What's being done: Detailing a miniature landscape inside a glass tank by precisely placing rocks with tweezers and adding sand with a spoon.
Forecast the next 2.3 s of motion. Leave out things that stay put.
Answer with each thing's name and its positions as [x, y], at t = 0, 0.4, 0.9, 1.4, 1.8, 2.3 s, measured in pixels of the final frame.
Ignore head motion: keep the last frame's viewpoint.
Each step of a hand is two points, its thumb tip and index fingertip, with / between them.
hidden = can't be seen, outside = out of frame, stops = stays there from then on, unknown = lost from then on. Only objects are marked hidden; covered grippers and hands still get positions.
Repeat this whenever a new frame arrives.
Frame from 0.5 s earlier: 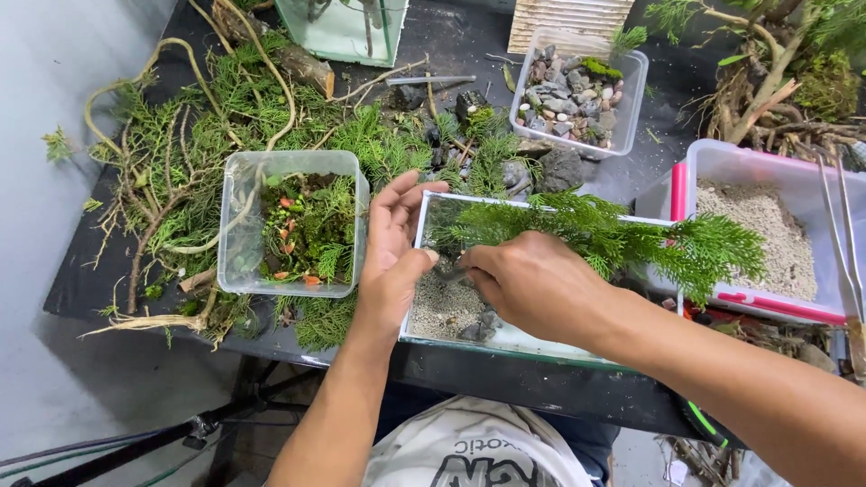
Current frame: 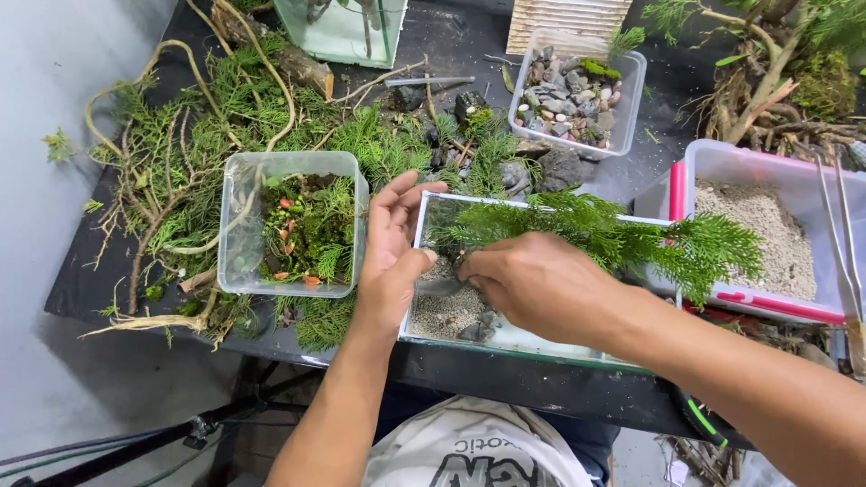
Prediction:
small metal spoon: [440, 284] [430, 310] [432, 313] [440, 286] [438, 267] hidden
right hand: [481, 281]/[475, 290] [461, 275]/[453, 298] [461, 277]/[459, 303] [484, 267]/[468, 282] [472, 260]/[467, 274] [463, 262]/[465, 269]

